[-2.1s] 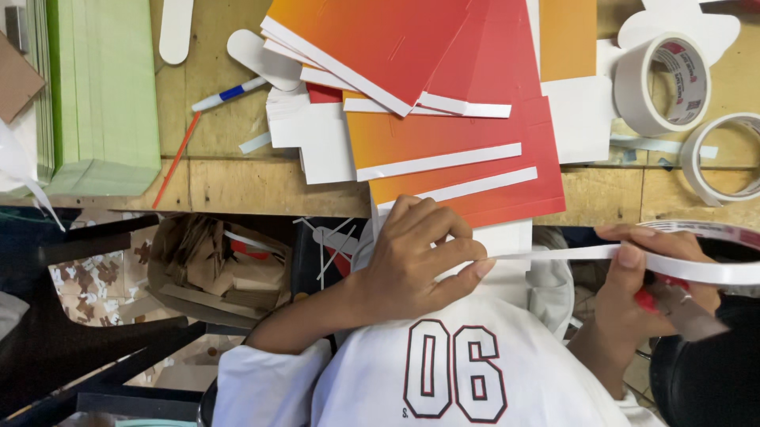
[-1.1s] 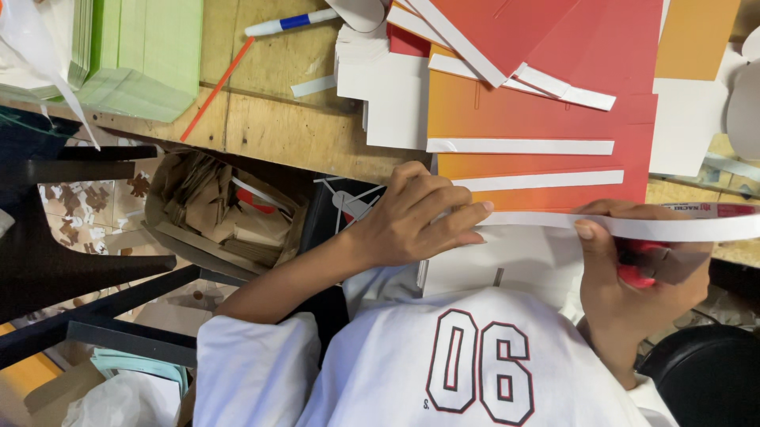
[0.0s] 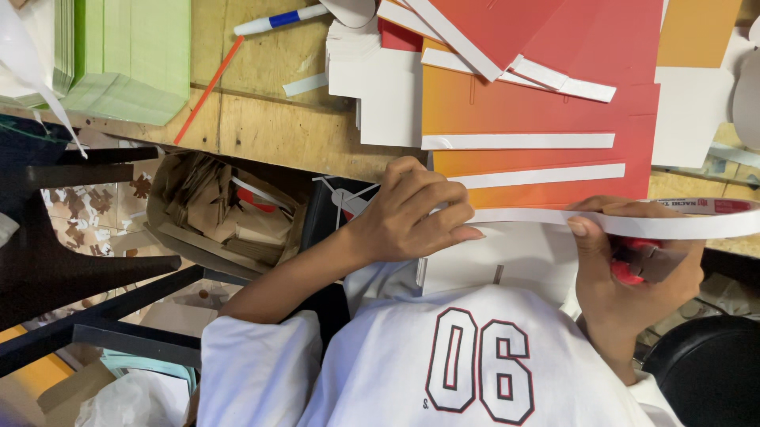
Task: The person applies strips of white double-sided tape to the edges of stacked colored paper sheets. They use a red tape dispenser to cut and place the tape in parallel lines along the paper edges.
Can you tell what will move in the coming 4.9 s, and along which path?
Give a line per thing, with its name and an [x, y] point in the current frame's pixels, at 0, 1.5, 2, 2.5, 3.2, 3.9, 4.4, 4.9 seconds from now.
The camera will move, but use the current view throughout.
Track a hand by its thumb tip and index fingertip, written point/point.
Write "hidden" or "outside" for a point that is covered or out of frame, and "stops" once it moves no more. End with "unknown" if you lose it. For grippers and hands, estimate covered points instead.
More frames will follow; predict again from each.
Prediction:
narrow white tape roll: [686, 218] [685, 222] [714, 233] outside outside outside [693, 177] [691, 175]
red utility knife: [641, 260] [636, 263] [677, 273] [711, 246] [690, 238] [721, 266] [698, 305] [754, 278]
left hand: [485, 230]/[461, 214] [478, 223]/[460, 221] [475, 222]/[459, 224] [473, 218]/[460, 220] [490, 249]/[492, 220] [646, 237]/[690, 182] [672, 174]/[631, 208] [667, 165]/[626, 207]
right hand: [579, 210]/[620, 213] [576, 212]/[612, 226] [652, 218]/[659, 223] [701, 195]/[700, 198] [686, 193]/[683, 199] [702, 222]/[702, 212] [618, 271]/[670, 281] [729, 272]/[759, 267]

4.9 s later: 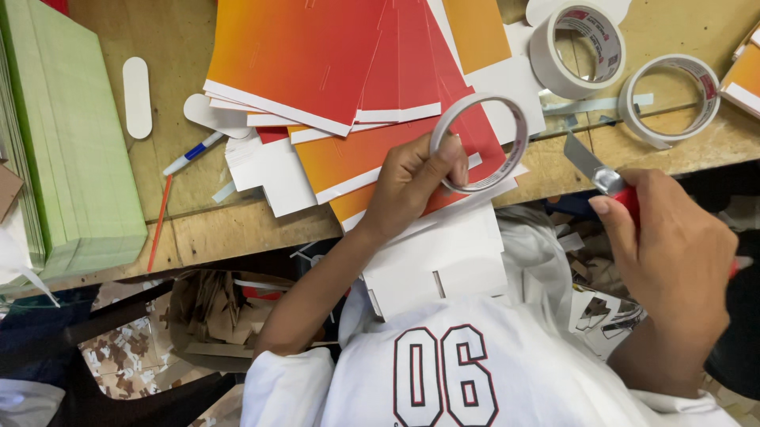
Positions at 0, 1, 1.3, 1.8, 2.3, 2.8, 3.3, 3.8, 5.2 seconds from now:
narrow white tape roll: [479, 142] [661, 170] [600, 172] [561, 148] [559, 148] [607, 163] [562, 204] [589, 178] [496, 197]
red utility knife: [623, 193] [678, 243] [578, 215] [532, 183] [533, 180] [607, 211] [576, 243] [597, 240] [493, 250]
red-orange paper sheet: [449, 198] [449, 198] [449, 198] [450, 191] [438, 212] [450, 178] [425, 185] stops
red-orange paper sheet: [356, 202] [356, 202] [356, 202] [442, 165] [390, 189] [396, 165] stops
red-orange paper sheet: [368, 149] [368, 149] [368, 149] [377, 147] [361, 154] [372, 140] [376, 136] stops
fanned stack of red-orange sheets: [318, 59] [318, 59] [318, 59] [318, 59] [318, 74] [302, 77] [307, 99] stops
left hand: [452, 144]/[458, 182] [504, 174]/[520, 159] [510, 160]/[524, 145] [415, 188]/[434, 156] [418, 213]/[435, 196] [459, 218]/[449, 153] [500, 227]/[500, 228] [425, 245]/[415, 244] [393, 245]/[377, 236]
right hand: [599, 197]/[628, 183] [647, 207]/[653, 217] [539, 184]/[563, 184] [515, 184]/[540, 179] [502, 167]/[530, 175] [554, 178]/[590, 178] [648, 221]/[602, 215] [534, 195]/[537, 198] [442, 249]/[448, 219]

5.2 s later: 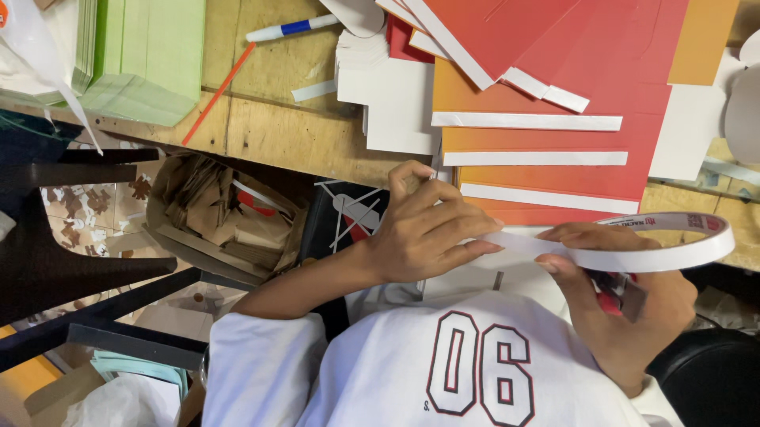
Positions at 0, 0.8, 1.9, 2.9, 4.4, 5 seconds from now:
narrow white tape roll: [653, 241] [639, 226] [633, 224] [639, 218] [726, 252] outside
red utility knife: [617, 292] [589, 258] [583, 257] [605, 263] [693, 288] [720, 271]
left hand: [505, 240]/[493, 224] [495, 221]/[480, 210] [493, 220]/[479, 210] [483, 221]/[487, 209] [479, 220]/[465, 218] [487, 215]/[461, 227]
right hand: [550, 265]/[573, 237] [542, 221]/[560, 219] [539, 223]/[557, 220] [565, 215]/[578, 216] [694, 240]/[738, 267] [702, 213]/[698, 229]

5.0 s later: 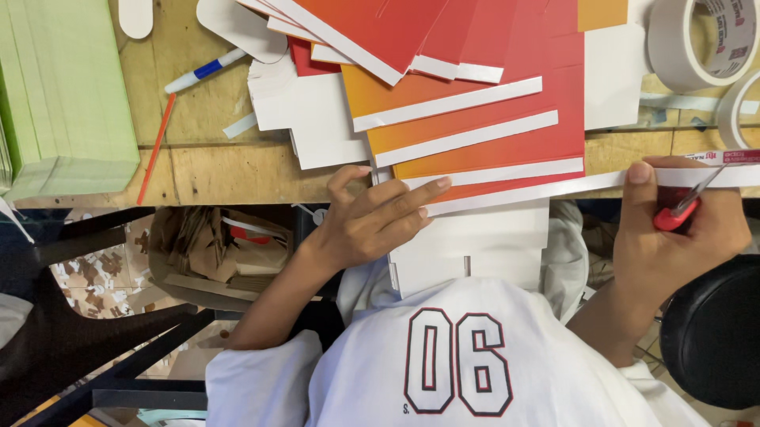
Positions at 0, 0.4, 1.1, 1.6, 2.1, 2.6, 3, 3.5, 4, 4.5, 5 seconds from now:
narrow white tape roll: [718, 168] [718, 169] [714, 158] [710, 155] [711, 157] [710, 159] [738, 165] [707, 178] [652, 191] [746, 156] [747, 137]
red utility knife: [680, 209] [680, 208] [662, 188] [652, 186] [652, 188] [653, 190] [665, 195] [648, 224] [619, 235] [679, 182] [682, 176]
left hand: [429, 207]/[410, 224] [425, 206]/[404, 231] [423, 200]/[406, 227] [423, 201]/[406, 225] [469, 243]/[468, 197] [528, 245]/[581, 163] [531, 241]/[552, 172] [530, 236]/[555, 171] [538, 198]/[545, 182] [533, 234]/[550, 173] [565, 237]/[609, 154]
right hand: [648, 153]/[651, 170] [648, 153]/[649, 168] [632, 144]/[635, 162] [627, 146]/[631, 165] [627, 148]/[630, 171] [629, 151]/[630, 164] [647, 151]/[637, 167] [619, 175]/[611, 178] [585, 193]/[615, 255] [670, 141]/[675, 194] [665, 135]/[675, 182]

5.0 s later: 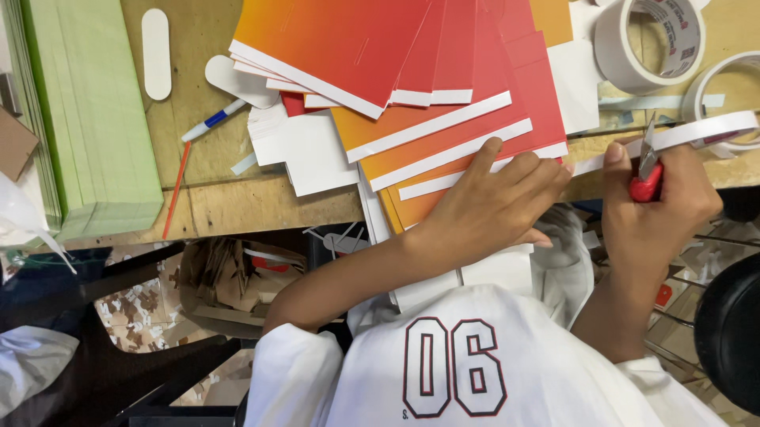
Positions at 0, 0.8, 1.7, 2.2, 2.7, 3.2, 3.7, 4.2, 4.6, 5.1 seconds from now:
narrow white tape roll: [697, 133] [572, 194] [549, 154] [555, 139] [723, 209] [741, 224] [718, 242] [689, 224] [626, 228] [611, 223]
red utility knife: [646, 174] [627, 233] [648, 239] [683, 239] [704, 269] [738, 284] [718, 284] [689, 266] [662, 265] [583, 260]
red-orange paper sheet: [465, 168] [465, 168] [465, 168] [465, 168] [447, 180] [554, 127] [489, 148] [481, 130] [454, 141] [454, 141]
red-orange paper sheet: [448, 142] [448, 142] [448, 142] [448, 142] [455, 153] [440, 167] [405, 152] [425, 125] stops
red-orange paper sheet: [425, 116] [425, 116] [425, 116] [425, 116] [420, 119] [404, 125] [395, 116] [382, 114] [393, 115] [393, 115]
red-orange paper sheet: [416, 210] [416, 210] [416, 210] [416, 210] [422, 213] [576, 183] [500, 175] [502, 152] [454, 167] [454, 167]
fanned stack of red-orange sheets: [356, 50] [356, 50] [356, 50] [356, 50] [356, 50] [407, 3] [367, 17] [367, 32] [349, 78] [349, 78]
left hand: [546, 242]/[567, 161] [546, 234]/[561, 209] [511, 163]/[547, 143] [511, 162]/[552, 122] [562, 202]/[599, 161] [570, 141]/[595, 155] [434, 168]/[509, 133] [503, 184]/[521, 118] [522, 259]/[511, 259] [440, 243]/[407, 220]
right hand: [623, 138]/[641, 181] [603, 257]/[632, 186] [575, 214]/[609, 202] [643, 249]/[666, 215] [666, 217]/[674, 232] [696, 239]/[707, 242] outside outside [649, 264]/[636, 254] [536, 215]/[551, 213]

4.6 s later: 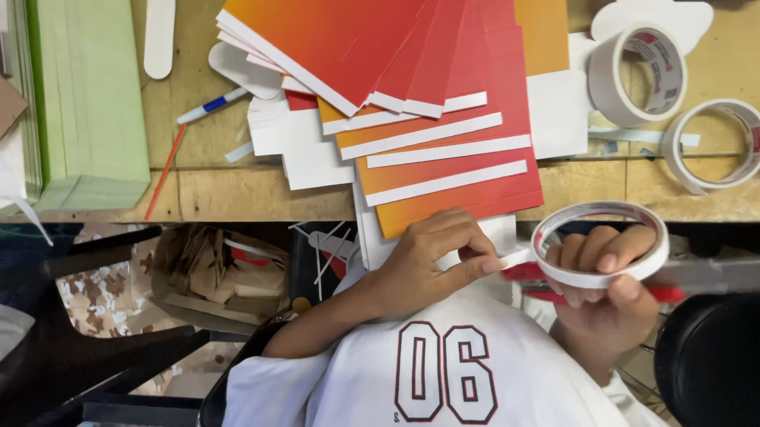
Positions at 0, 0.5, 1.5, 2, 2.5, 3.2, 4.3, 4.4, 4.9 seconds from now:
narrow white tape roll: [600, 244] [587, 239] [562, 225] [558, 212] [555, 212] [558, 211] [631, 187] stops
red utility knife: [629, 282] [557, 273] [545, 266] [536, 246] [530, 246] [531, 249] [574, 216] stops
left hand: [502, 266]/[491, 266] [424, 246]/[394, 219] [407, 232]/[387, 230] [407, 226]/[385, 228] [404, 226]/[393, 227] [397, 237]/[382, 235] [402, 252]/[380, 237] [402, 252]/[380, 236] [462, 265]/[443, 215]
right hand: [617, 280]/[607, 270] [518, 226]/[532, 226] [500, 218]/[513, 220] [495, 206]/[513, 204] [492, 207]/[509, 203] [491, 211]/[508, 202] [567, 186]/[571, 182] stops

